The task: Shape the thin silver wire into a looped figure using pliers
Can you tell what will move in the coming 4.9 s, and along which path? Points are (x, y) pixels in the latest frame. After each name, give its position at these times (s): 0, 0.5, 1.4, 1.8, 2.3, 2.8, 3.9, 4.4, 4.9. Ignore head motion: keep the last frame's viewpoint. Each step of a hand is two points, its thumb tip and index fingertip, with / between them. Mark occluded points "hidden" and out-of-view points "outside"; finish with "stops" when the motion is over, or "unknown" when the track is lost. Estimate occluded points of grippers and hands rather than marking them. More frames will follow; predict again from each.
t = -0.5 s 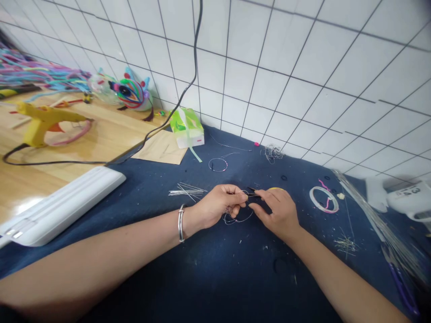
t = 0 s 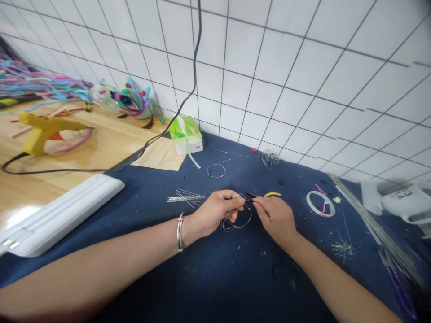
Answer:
looped silver wire figure: (238, 214) (242, 215) (246, 217) (244, 215) (246, 219) (244, 221) (234, 202) (230, 204) (223, 215)
yellow-handled pliers: (265, 196) (265, 196) (265, 196) (265, 196) (265, 196) (265, 196) (261, 197) (255, 196) (246, 205)
left hand: (244, 200)/(242, 206) (247, 201)/(245, 207) (250, 200)/(249, 203) (247, 198)/(247, 201) (249, 203)/(252, 200) (247, 204)/(252, 200) (236, 185)/(233, 184) (234, 185)/(232, 184) (234, 197)/(232, 193)
right hand: (258, 206)/(252, 200) (260, 201)/(253, 200) (262, 199)/(258, 199) (258, 204)/(256, 198) (255, 207)/(252, 203) (253, 210)/(249, 202) (264, 208)/(261, 194) (261, 205)/(259, 191) (261, 210)/(251, 198)

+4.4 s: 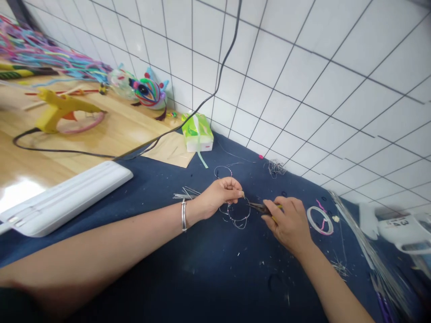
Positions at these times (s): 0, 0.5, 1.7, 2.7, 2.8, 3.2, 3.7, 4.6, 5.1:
looped silver wire figure: (238, 212) (229, 221) (231, 220) (229, 224) (229, 224) (229, 227) (228, 227) (229, 223) (230, 223)
yellow-handled pliers: (266, 209) (261, 214) (261, 214) (260, 216) (260, 216) (260, 219) (259, 219) (261, 216) (265, 218)
left hand: (244, 194)/(241, 192) (242, 205)/(240, 201) (242, 204)/(241, 201) (243, 209)/(241, 205) (243, 209)/(241, 205) (243, 212)/(241, 208) (243, 213)/(241, 209) (244, 206)/(243, 204) (244, 205)/(245, 207)
right hand: (267, 216)/(266, 202) (266, 221)/(258, 208) (264, 221)/(262, 208) (265, 220)/(259, 210) (267, 220)/(259, 211) (267, 221)/(259, 213) (265, 221)/(259, 213) (262, 221)/(263, 210) (261, 224)/(263, 221)

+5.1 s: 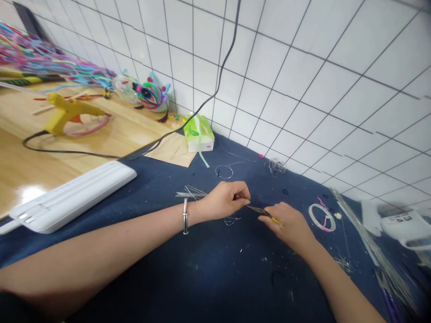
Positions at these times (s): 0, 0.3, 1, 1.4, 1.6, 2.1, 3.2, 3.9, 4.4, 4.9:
looped silver wire figure: (232, 218) (234, 218) (238, 216) (242, 212) (244, 212) (248, 209) stops
left hand: (246, 200)/(246, 202) (248, 200)/(247, 201) (249, 200)/(249, 202) (250, 194)/(250, 198) (251, 195)/(251, 196) (252, 196)/(250, 200) (254, 199)/(256, 198) stops
right hand: (263, 219)/(265, 217) (263, 218)/(263, 223) (263, 215)/(264, 213) (264, 212)/(264, 206) (264, 211)/(264, 206) (266, 211)/(265, 206) (268, 212)/(268, 204) (268, 212)/(268, 207) (270, 215)/(269, 209) (269, 214)/(267, 211)

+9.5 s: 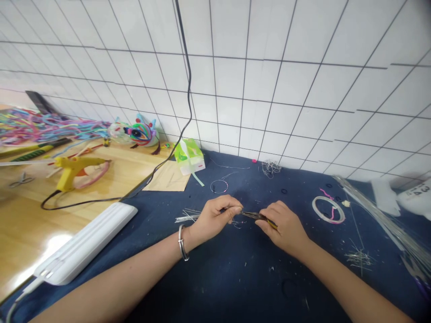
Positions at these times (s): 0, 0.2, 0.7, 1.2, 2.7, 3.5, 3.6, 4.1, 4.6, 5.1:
looped silver wire figure: (236, 223) (240, 223) (250, 167) (254, 169) (251, 170) (245, 174) (246, 173) (246, 173) (247, 170) (246, 170)
yellow-handled pliers: (261, 217) (262, 217) (286, 168) (274, 165) (272, 168) stops
left hand: (239, 210)/(242, 212) (240, 208)/(241, 211) (250, 145)/(251, 150) (257, 158)/(256, 162) (250, 154)/(252, 157) (249, 152)/(250, 156) stops
right hand: (260, 223)/(260, 219) (261, 221)/(261, 219) (286, 176)/(277, 175) (264, 170)/(263, 172) (273, 172)/(274, 170) (270, 173)/(274, 167) stops

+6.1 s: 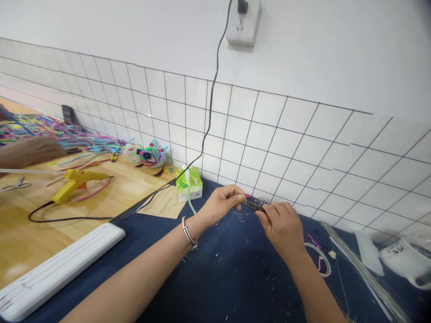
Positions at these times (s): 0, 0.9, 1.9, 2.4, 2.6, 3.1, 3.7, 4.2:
looped silver wire figure: (241, 214) (248, 225) (245, 221) (235, 207) (233, 225) (239, 247) (240, 258) (240, 260)
yellow-handled pliers: (259, 209) (262, 214) (262, 216) (262, 231) (270, 247) (264, 260) (263, 262) (262, 263)
left hand: (245, 196)/(244, 200) (250, 210)/(250, 211) (248, 208)/(247, 210) (232, 196)/(234, 199) (230, 212)/(234, 216) (238, 235)/(241, 242) (241, 242)/(244, 249) (241, 241)/(244, 248)
right hand: (260, 214)/(263, 209) (257, 216)/(256, 214) (256, 217)/(254, 215) (261, 233)/(257, 229) (268, 255)/(267, 245) (265, 267)/(264, 258) (263, 269)/(263, 260) (263, 270)/(263, 261)

